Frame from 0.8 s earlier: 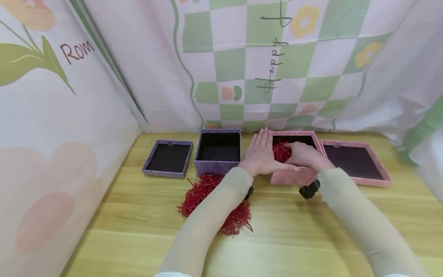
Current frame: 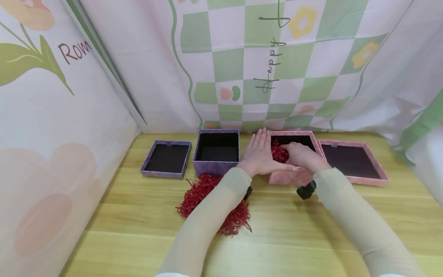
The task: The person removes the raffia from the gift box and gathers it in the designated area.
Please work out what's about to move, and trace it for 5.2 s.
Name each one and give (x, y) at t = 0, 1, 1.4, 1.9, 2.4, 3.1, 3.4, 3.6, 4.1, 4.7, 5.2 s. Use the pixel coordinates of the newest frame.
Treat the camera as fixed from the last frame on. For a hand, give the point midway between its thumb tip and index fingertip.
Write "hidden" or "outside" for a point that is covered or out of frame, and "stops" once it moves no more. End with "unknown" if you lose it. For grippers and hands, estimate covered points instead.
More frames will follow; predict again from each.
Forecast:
bunch of red raffia: (280, 152) (279, 151) (281, 149) (287, 143) (297, 139) (305, 138) (310, 138) (314, 142) (325, 155) (329, 173) (310, 201)
right hand: (288, 157) (289, 157) (291, 151) (296, 140) (303, 131) (312, 127) (318, 127) (321, 131) (332, 144) (338, 165) (314, 193)

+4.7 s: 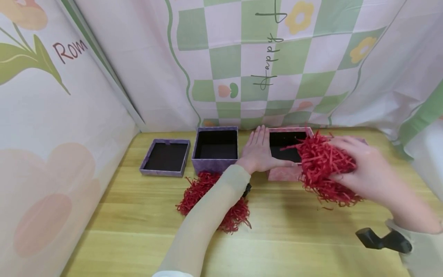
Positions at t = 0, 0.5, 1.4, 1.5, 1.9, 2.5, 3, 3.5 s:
bunch of red raffia: (327, 169) (308, 197) (297, 207) (297, 207) (299, 208) stops
right hand: (337, 161) (312, 189) (296, 201) (295, 201) (297, 197) (307, 187) (332, 166) unknown

